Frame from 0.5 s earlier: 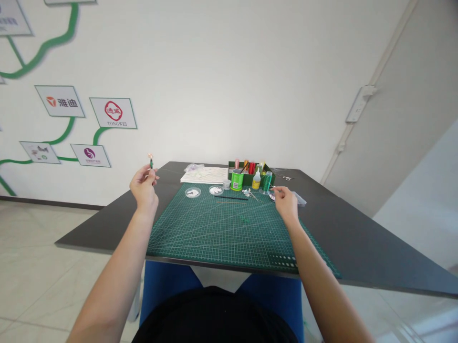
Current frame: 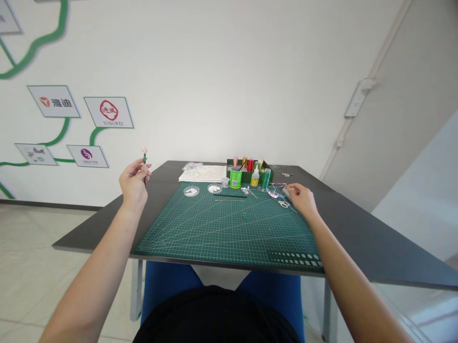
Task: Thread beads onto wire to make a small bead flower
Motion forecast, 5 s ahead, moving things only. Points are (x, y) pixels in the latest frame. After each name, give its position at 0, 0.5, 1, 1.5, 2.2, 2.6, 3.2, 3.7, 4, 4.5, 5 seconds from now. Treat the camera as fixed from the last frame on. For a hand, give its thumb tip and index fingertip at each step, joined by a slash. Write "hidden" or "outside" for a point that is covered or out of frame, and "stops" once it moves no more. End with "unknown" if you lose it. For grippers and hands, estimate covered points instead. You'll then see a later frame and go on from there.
small peach flower with green stem: (145, 155) (219, 154) (242, 143) (236, 149) (249, 159) (256, 170) (244, 172) (236, 182) (236, 192) (237, 196) (247, 204)
left hand: (150, 164)/(145, 161) (215, 162)/(215, 158) (233, 148)/(239, 145) (229, 151)/(235, 151) (239, 160)/(244, 162) (242, 169)/(248, 174) (235, 175)/(236, 177) (231, 187)/(231, 188) (229, 195)/(230, 196) (230, 198)/(233, 199) (238, 202)/(242, 205)
right hand: (288, 189)/(285, 190) (278, 166)/(277, 160) (231, 151)/(226, 151) (235, 158)/(232, 161) (262, 167)/(249, 170) (277, 153)/(261, 151) (244, 181)/(239, 184) (242, 200)/(238, 203) (249, 204)/(244, 210) (253, 198)/(248, 205) (255, 190)/(245, 188)

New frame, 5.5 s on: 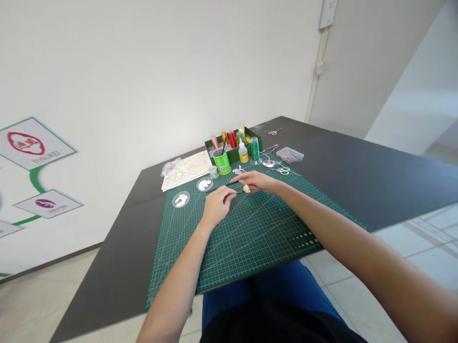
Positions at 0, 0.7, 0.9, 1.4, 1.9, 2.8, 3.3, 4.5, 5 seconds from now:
small peach flower with green stem: (244, 190) (234, 180) (231, 177) (226, 179) (231, 179) (231, 182) (233, 183) (249, 194) (253, 192)
left hand: (235, 194)/(238, 196) (231, 188)/(232, 185) (229, 187)/(229, 181) (219, 187)/(225, 183) (226, 187)/(230, 183) (224, 189)/(227, 189) (226, 191)/(229, 190) (240, 197)/(245, 197) (243, 196)/(247, 196)
right hand: (240, 184)/(231, 182) (242, 182)/(236, 183) (247, 171)/(240, 171) (255, 167)/(252, 161) (234, 196)/(223, 181) (234, 193)/(228, 194) (241, 187)/(234, 190) (244, 175)/(235, 173) (241, 179)/(233, 179)

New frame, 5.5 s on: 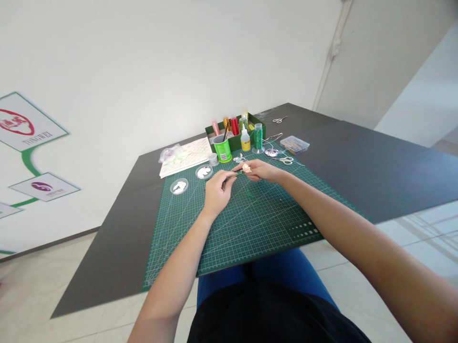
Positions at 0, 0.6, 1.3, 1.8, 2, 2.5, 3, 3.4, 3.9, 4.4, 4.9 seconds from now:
small peach flower with green stem: (244, 170) (234, 165) (230, 164) (230, 165) (227, 164) (228, 170) (236, 175) (240, 177) (243, 177) stops
left hand: (235, 177)/(238, 177) (228, 174)/(230, 171) (225, 173)/(227, 169) (225, 173)/(228, 171) (222, 173)/(225, 170) (220, 176)/(226, 173) (228, 180)/(235, 179) (230, 182)/(237, 181) (234, 182)/(239, 181) stops
right hand: (240, 173)/(233, 173) (240, 178)/(233, 177) (243, 181)/(237, 183) (243, 182)/(238, 184) (243, 182)/(238, 184) (243, 181)/(238, 185) (244, 174)/(234, 173) (244, 174)/(232, 171) (244, 171)/(234, 170) (245, 177)/(234, 176) (244, 179)/(235, 178)

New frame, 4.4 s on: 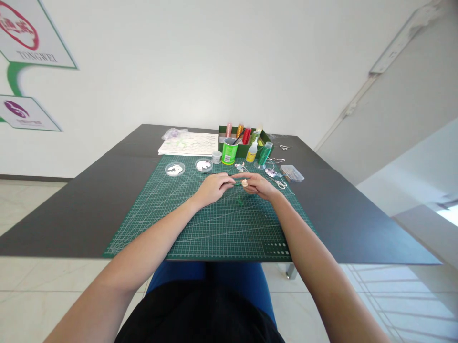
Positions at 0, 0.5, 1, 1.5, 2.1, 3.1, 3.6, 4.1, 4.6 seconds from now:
small peach flower with green stem: (242, 183) (241, 180) (240, 180) (238, 176) (234, 170) (236, 172) (234, 169) stops
left hand: (232, 185)/(235, 186) (232, 183)/(234, 183) (231, 181)/(236, 181) (230, 180)/(233, 180) (226, 175)/(229, 173) (228, 177)/(231, 175) (226, 175)/(230, 173) (225, 176)/(229, 175) (223, 176)/(227, 175)
right hand: (242, 184)/(231, 179) (240, 185)/(231, 181) (240, 185)/(232, 181) (244, 179)/(235, 176) (244, 177)/(242, 172) (234, 186)/(225, 180) stops

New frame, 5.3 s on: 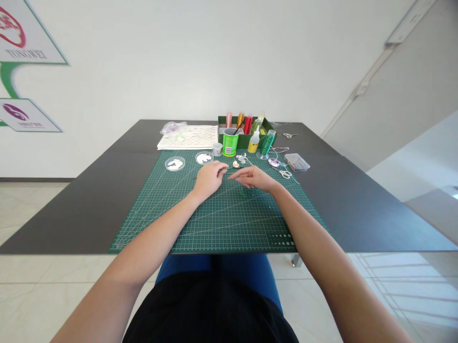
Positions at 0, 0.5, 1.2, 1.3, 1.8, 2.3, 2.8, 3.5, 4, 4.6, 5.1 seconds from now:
small peach flower with green stem: (233, 166) (234, 166) (240, 178) (240, 179) (244, 182) (248, 180) (247, 169) (236, 160) (233, 159) (231, 159) (229, 159)
left hand: (225, 170)/(230, 168) (225, 171)/(230, 170) (230, 180)/(236, 180) (230, 180)/(236, 181) (235, 183)/(239, 184) (239, 181)/(241, 182) (238, 175)/(239, 175) (230, 165)/(231, 164) (231, 165)/(229, 165) (230, 166)/(227, 166) (226, 165)/(225, 165)
right hand: (235, 180)/(229, 180) (235, 181)/(227, 180) (243, 169)/(237, 171) (244, 168)/(238, 170) (246, 167)/(238, 166) (244, 167)/(237, 164) (240, 175)/(235, 173) (238, 178)/(231, 177) (239, 178)/(233, 178) (244, 165)/(245, 162) (250, 157)/(252, 157)

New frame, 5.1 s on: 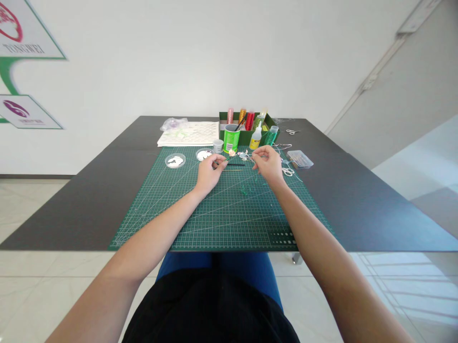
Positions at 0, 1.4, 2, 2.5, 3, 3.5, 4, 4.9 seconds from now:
right hand: (251, 154)/(253, 154) (232, 166)/(226, 164) (234, 167)/(225, 163) (234, 167)/(227, 166) stops

